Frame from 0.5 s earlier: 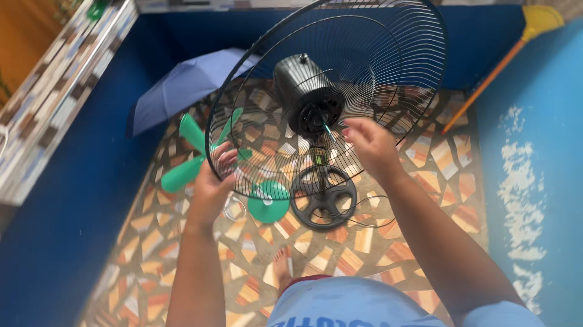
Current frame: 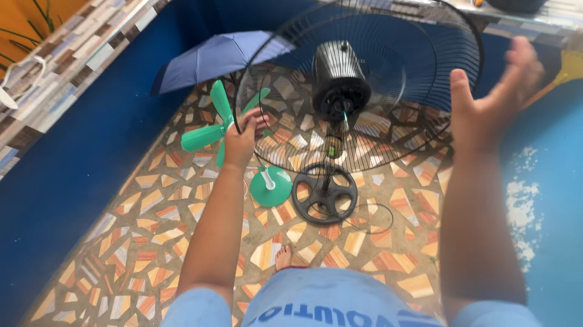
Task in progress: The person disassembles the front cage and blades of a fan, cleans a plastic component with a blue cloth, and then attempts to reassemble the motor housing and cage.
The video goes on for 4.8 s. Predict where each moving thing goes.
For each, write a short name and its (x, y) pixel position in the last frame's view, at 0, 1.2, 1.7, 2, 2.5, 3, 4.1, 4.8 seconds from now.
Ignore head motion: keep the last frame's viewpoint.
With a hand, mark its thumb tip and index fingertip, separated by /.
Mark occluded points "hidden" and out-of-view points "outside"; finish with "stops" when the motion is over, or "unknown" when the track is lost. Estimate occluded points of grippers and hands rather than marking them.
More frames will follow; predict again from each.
black wire fan cage: (357, 84) (362, 84) (365, 85) (364, 82) (364, 81) (368, 83) (390, 82) (382, 73)
black pedestal fan body: (340, 82) (340, 82) (340, 82) (340, 82) (340, 82) (345, 66) (356, 65) (352, 56)
left hand: (253, 119)/(259, 112) (258, 97)/(264, 94) (259, 88)/(266, 86) (260, 92)/(266, 89) (258, 93)/(265, 90) (260, 98)/(267, 94) (269, 105)/(250, 91) (354, 93)/(358, 106)
right hand: (467, 84)/(503, 57) (481, 99)/(481, 85) (482, 102)/(482, 93) (483, 99)/(499, 78) (336, 112)/(363, 102) (330, 103)/(361, 102) (369, 90)/(378, 116) (360, 83)/(371, 105)

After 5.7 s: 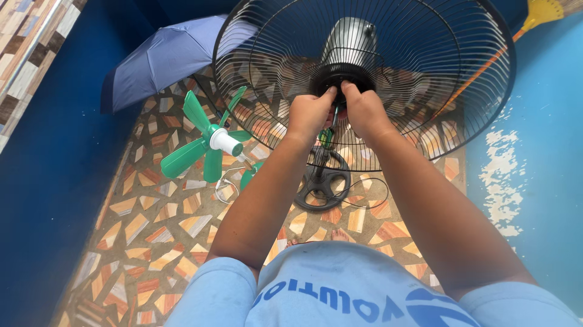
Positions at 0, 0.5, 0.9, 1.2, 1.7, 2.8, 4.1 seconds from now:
black wire fan cage: (361, 78) (353, 66) (317, 66) (323, 60) (341, 52) (347, 64) (442, 28)
black pedestal fan body: (346, 60) (341, 56) (322, 52) (327, 50) (346, 39) (357, 34) outside
left hand: (334, 88)/(332, 108) (321, 90)/(309, 89) (338, 98)/(281, 67) (330, 97)/(295, 72) (354, 86)/(315, 59) (349, 87)/(307, 56) (501, 50)/outside
right hand: (347, 82)/(341, 114) (332, 131)/(337, 116) outside/(458, 2) (338, 2)/(329, 4) (347, 1)/(327, 6) outside/(327, 6) outside

